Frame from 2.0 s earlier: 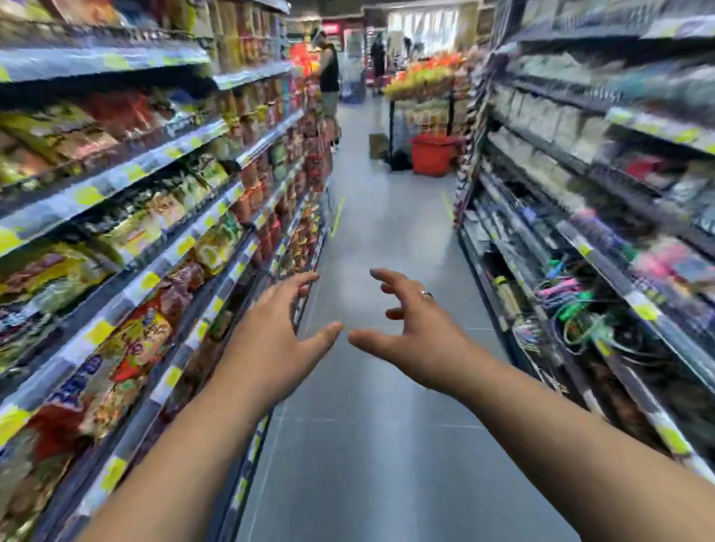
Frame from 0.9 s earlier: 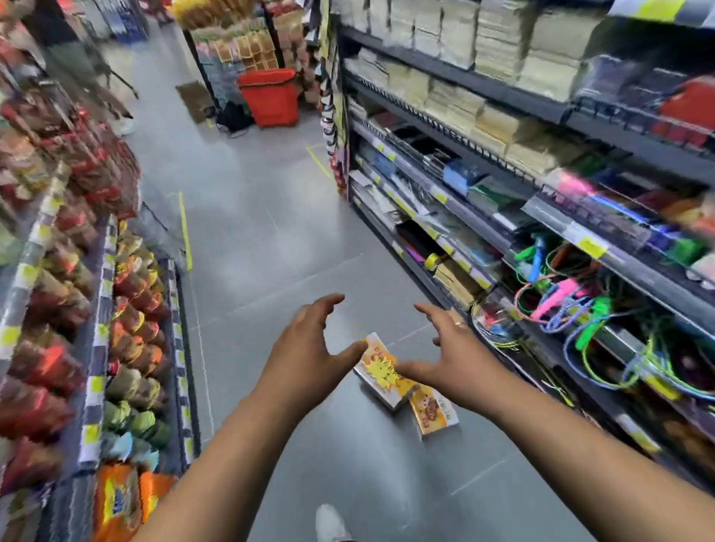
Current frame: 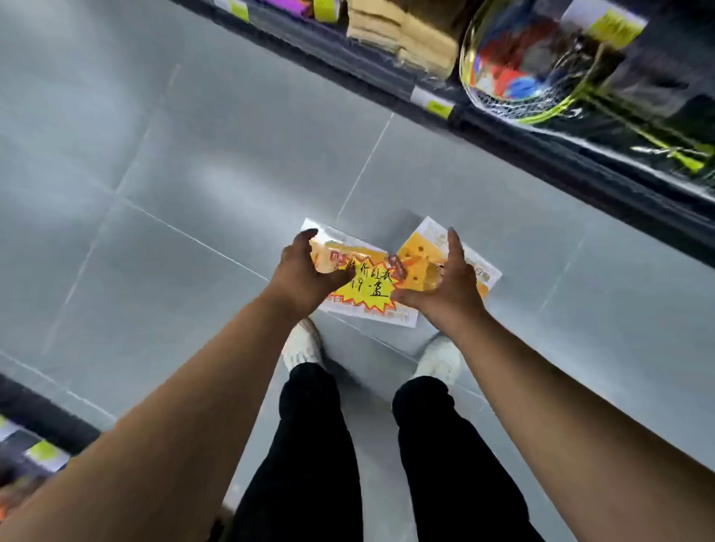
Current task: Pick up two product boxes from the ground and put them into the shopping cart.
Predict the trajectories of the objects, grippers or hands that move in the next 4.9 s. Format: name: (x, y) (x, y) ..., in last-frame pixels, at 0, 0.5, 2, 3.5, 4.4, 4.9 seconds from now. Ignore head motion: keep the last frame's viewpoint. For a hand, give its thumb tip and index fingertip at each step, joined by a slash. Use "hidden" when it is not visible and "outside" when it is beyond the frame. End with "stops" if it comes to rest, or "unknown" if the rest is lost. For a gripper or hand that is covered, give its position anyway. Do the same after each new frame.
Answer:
left hand: (362, 277)/(320, 233) (349, 293)/(332, 271) unknown
right hand: (389, 296)/(450, 229) (380, 292)/(423, 274) unknown

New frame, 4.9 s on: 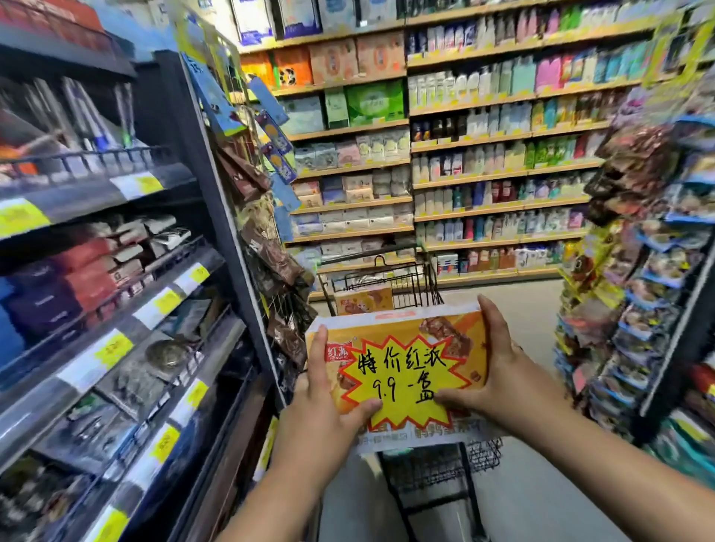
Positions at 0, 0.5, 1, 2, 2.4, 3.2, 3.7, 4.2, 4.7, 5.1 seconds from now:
yellow and white snack box with starburst price tag: (402, 377) (388, 281) (371, 288) (365, 307) (373, 282) hidden hidden hidden hidden hidden
left hand: (384, 391)/(318, 318) (379, 301)/(341, 261) (365, 301)/(339, 279) (353, 318)/(338, 299) (354, 272)/(335, 248) (167, 287)/(26, 170) unknown
right hand: (429, 392)/(481, 289) (403, 297)/(427, 240) (383, 298)/(394, 262) (382, 312)/(384, 289) (374, 265)/(373, 239) (182, 297)/(114, 174) unknown

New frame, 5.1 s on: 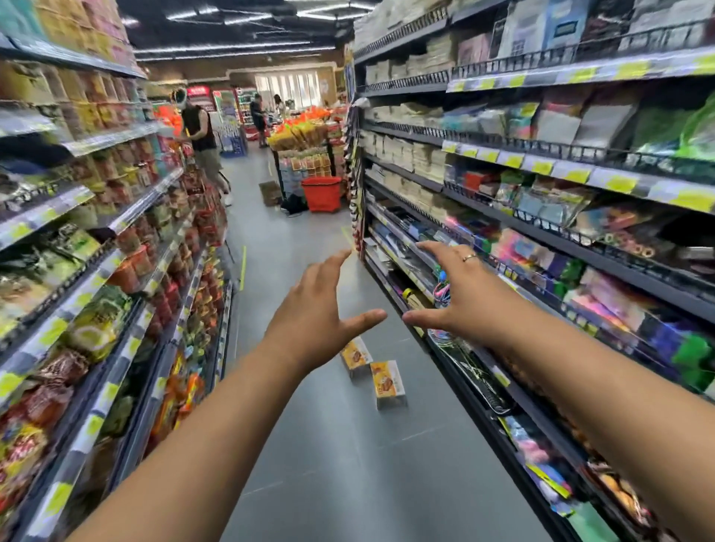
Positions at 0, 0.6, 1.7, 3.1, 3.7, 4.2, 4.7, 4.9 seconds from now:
yellow and white snack box: (355, 355) (355, 355) (355, 355) (366, 325) (387, 211) (382, 144) (419, 144) (474, 154)
left hand: (385, 308)/(349, 243) (329, 237)/(310, 209) (344, 279)/(347, 271) (356, 319)/(360, 311) (376, 213)/(382, 200) (380, 152)/(394, 130) (421, 157)/(456, 121) (478, 173)/(526, 129)
right hand: (401, 317)/(415, 239) (346, 246)/(353, 214) (349, 288)/(364, 281) (360, 327)/(385, 325) (379, 219)/(405, 204) (376, 159)/(395, 117) (410, 167)/(429, 94) (458, 182)/(487, 92)

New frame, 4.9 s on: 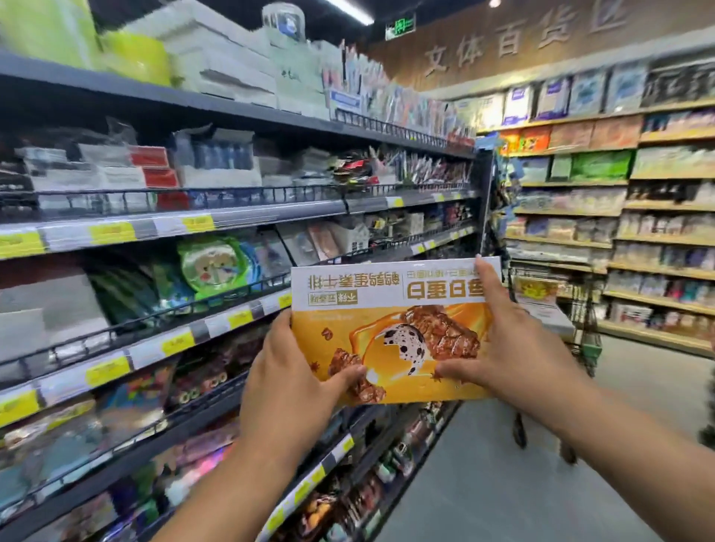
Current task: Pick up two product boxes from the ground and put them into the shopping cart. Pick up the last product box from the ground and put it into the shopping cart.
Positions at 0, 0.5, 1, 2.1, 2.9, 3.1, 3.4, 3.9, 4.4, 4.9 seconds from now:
yellow and white snack box: (395, 331) (550, 286) (570, 288) (563, 259) (548, 279) (546, 284) (545, 292) (544, 293) (544, 293) hidden
left hand: (373, 357)/(298, 297) (528, 300)/(491, 266) (557, 293)/(522, 270) (556, 265)/(535, 251) (542, 287)/(531, 272) (538, 293)/(530, 276) (536, 302)/(529, 285) (533, 278)/(527, 271) (545, 234)/(539, 222) (539, 210)/(528, 197)
right hand: (431, 363)/(487, 248) (567, 309)/(628, 249) (583, 296)/(623, 255) (572, 267)/(590, 244) (557, 287)/(571, 269) (554, 294)/(565, 277) (553, 304)/(561, 288) (551, 277)/(556, 269) (551, 233)/(551, 222) (545, 215)/(539, 202)

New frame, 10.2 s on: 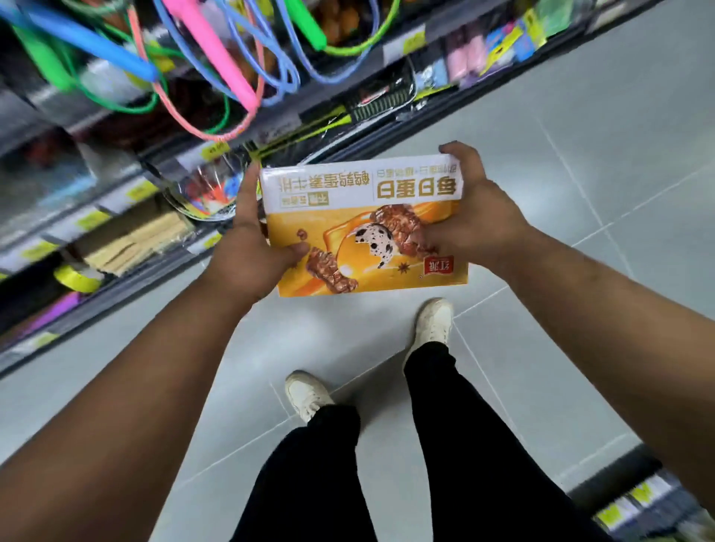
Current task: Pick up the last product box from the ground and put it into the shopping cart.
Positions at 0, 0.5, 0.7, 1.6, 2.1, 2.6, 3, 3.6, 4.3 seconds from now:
yellow and white snack box: (364, 226) hidden hidden hidden hidden hidden hidden hidden outside

